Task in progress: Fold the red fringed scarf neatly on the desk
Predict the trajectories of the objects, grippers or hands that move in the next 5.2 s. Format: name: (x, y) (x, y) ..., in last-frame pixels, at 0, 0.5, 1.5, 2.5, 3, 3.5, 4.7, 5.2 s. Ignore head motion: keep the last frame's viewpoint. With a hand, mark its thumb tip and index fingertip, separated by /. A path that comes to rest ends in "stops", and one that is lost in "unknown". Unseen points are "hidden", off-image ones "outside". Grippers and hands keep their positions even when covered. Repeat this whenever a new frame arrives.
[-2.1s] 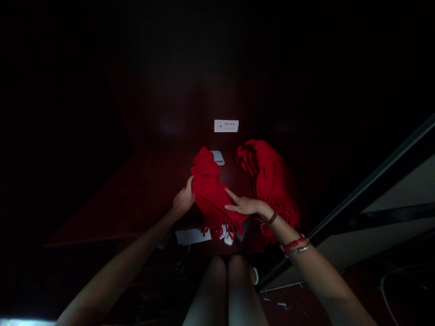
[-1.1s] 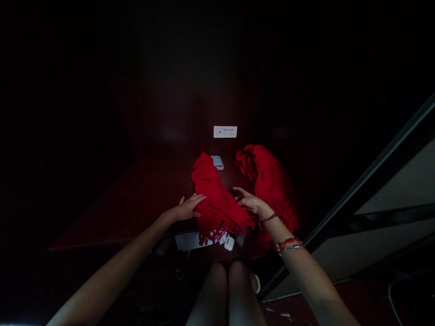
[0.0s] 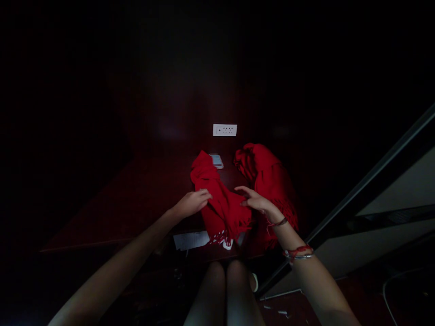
left hand: (206, 200)/(212, 201) (206, 209)/(212, 206) (193, 191)/(195, 191) (193, 171)/(193, 171) (197, 178)/(204, 173) (199, 171)/(199, 171) (209, 182)/(212, 178) (200, 180)/(202, 174)
right hand: (242, 206)/(233, 191) (228, 205)/(228, 193) (233, 191)/(230, 189) (217, 186)/(213, 187) (210, 178)/(208, 175) (211, 171)/(210, 168) (212, 178)/(208, 171) (213, 176)/(212, 177)

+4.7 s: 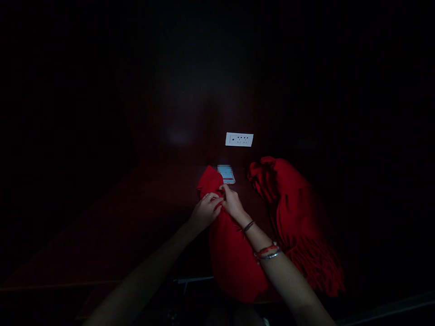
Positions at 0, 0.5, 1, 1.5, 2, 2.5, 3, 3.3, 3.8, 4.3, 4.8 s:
red fringed scarf: (229, 233) (229, 233) (231, 235) (232, 236) (228, 235) (229, 237) (224, 235) (221, 234) (219, 234) stops
left hand: (218, 205)/(223, 200) (207, 200)/(210, 193) (205, 194)/(206, 196) (203, 194)/(202, 194) (199, 193)/(201, 194) (197, 194)/(199, 196) (206, 210)/(209, 208) (204, 209)/(208, 207) (208, 207)/(212, 197) (205, 196)/(208, 196) (203, 202)/(206, 203)
right hand: (223, 199)/(219, 189) (224, 197)/(223, 199) (220, 203)/(210, 201) (233, 207)/(229, 210) (227, 206)/(224, 208) (237, 216)/(223, 208) (225, 195)/(220, 196) (222, 205)/(218, 205) (222, 199)/(217, 198) (220, 200)/(216, 199) (223, 193)/(219, 184)

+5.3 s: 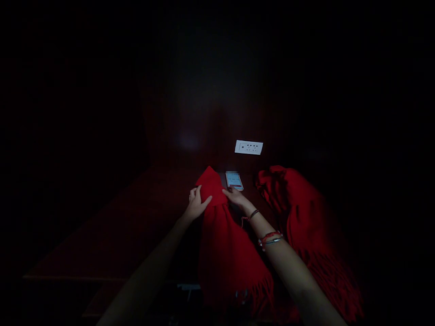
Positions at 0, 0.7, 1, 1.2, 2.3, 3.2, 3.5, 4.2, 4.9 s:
left hand: (210, 196)/(202, 187) (216, 209)/(207, 190) (214, 210)/(219, 196) (216, 210)/(207, 193) (221, 245)/(218, 218) (206, 217)/(199, 187) (208, 213)/(204, 185) (207, 204)/(211, 189) (207, 205)/(209, 187)
right hand: (226, 192)/(225, 189) (227, 195)/(227, 192) (227, 200)/(225, 194) (223, 199)/(222, 183) (224, 203)/(217, 193) (216, 212)/(211, 190) (214, 227)/(212, 201) (220, 234)/(206, 226) (229, 205)/(230, 192)

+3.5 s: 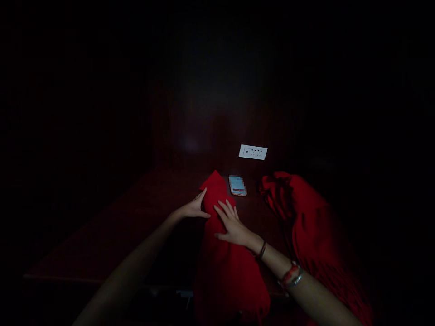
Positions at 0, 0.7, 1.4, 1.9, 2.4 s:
left hand: (211, 217)/(207, 188) (209, 208)/(214, 193) (210, 208)/(212, 190) (211, 211)/(220, 191) (213, 213)/(215, 189)
right hand: (217, 232)/(215, 204) (222, 239)/(209, 230) (232, 209)/(234, 196) (219, 239)/(213, 225) (228, 230)/(221, 219)

